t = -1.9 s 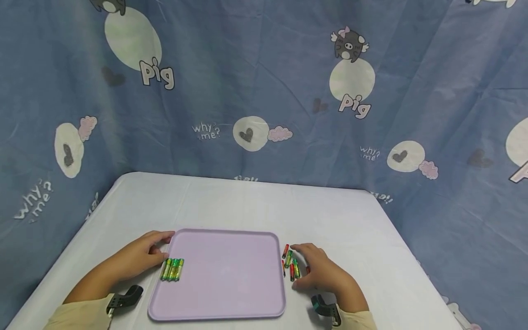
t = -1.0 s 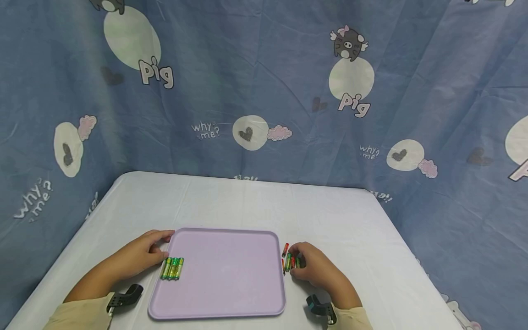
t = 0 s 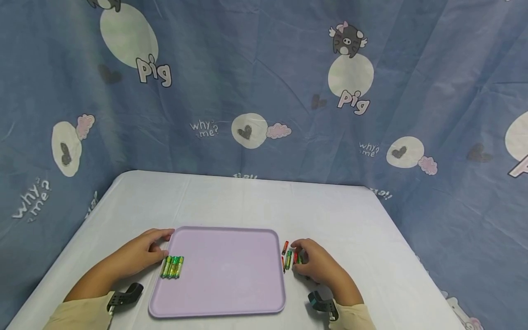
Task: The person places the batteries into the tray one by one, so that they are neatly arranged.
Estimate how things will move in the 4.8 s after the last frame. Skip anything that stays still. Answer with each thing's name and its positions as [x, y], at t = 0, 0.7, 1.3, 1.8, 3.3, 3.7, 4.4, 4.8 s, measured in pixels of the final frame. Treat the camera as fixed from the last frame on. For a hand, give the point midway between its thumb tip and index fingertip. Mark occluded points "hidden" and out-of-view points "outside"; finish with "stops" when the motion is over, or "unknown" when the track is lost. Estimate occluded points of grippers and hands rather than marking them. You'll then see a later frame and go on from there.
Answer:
green and yellow battery: [288, 259] [288, 257] [284, 250] [271, 246] [209, 256] [198, 258] [184, 261] [184, 262]
right hand: [284, 255] [280, 258] [275, 250] [261, 247] [201, 257] [190, 258] [176, 264] [175, 263]

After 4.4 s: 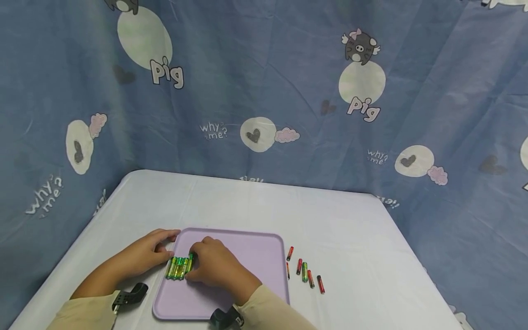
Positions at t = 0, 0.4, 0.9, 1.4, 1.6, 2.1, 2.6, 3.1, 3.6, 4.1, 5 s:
right hand: [182, 266] [181, 265] [224, 256] [280, 247] [287, 253] [303, 271] [305, 279] [293, 270] [291, 269] [292, 269] [292, 265]

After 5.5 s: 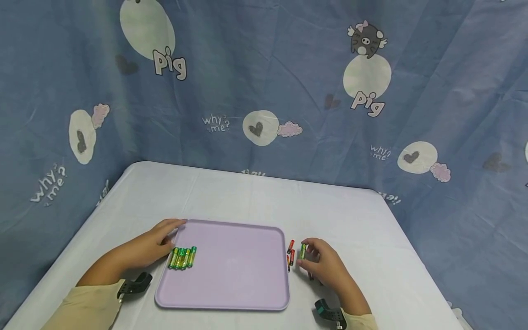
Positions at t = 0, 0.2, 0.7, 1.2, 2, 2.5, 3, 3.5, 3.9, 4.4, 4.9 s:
green and yellow battery: [303, 251] [302, 249] [293, 240] [273, 239] [229, 242] [203, 250] [200, 253] [197, 256] stops
right hand: [291, 250] [290, 248] [281, 241] [261, 239] [219, 244] [193, 253] [189, 257] [186, 259] [185, 257] [184, 255] [191, 250]

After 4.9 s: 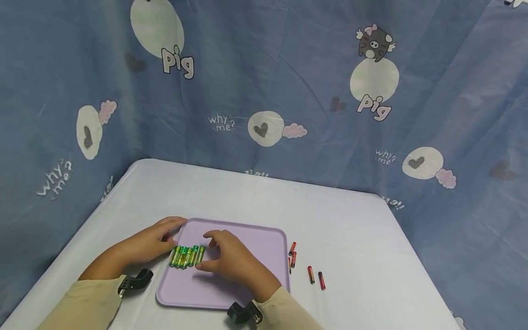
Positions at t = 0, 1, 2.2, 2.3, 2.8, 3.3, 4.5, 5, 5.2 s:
right hand: [194, 249] [251, 238] [282, 246] stops

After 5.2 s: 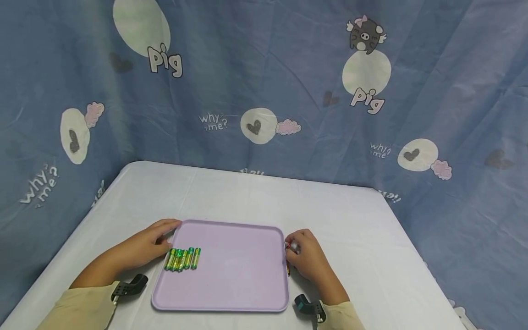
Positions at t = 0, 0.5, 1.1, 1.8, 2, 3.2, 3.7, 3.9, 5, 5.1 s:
small red and black battery: [287, 246] [279, 242] [262, 240] [235, 243] [222, 248] [198, 258] stops
right hand: [279, 246] [272, 242] [254, 240] [227, 245] [215, 250] [192, 257] [191, 259] [192, 260] [217, 244] [222, 242]

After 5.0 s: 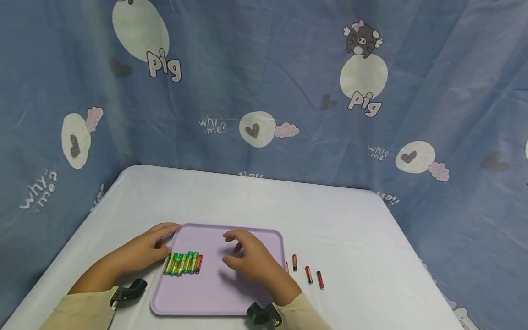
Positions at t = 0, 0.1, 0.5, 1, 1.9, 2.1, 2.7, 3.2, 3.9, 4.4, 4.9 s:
small red and black battery: [295, 262] [295, 262] [295, 262] [295, 262] [295, 262] [294, 262] [295, 260] [292, 257] [287, 252] [274, 245] [248, 239]
right hand: [217, 247] [221, 245] [241, 242] [269, 243] [285, 253] [283, 259] [282, 259] [281, 253] [277, 246] [263, 242] [239, 238]

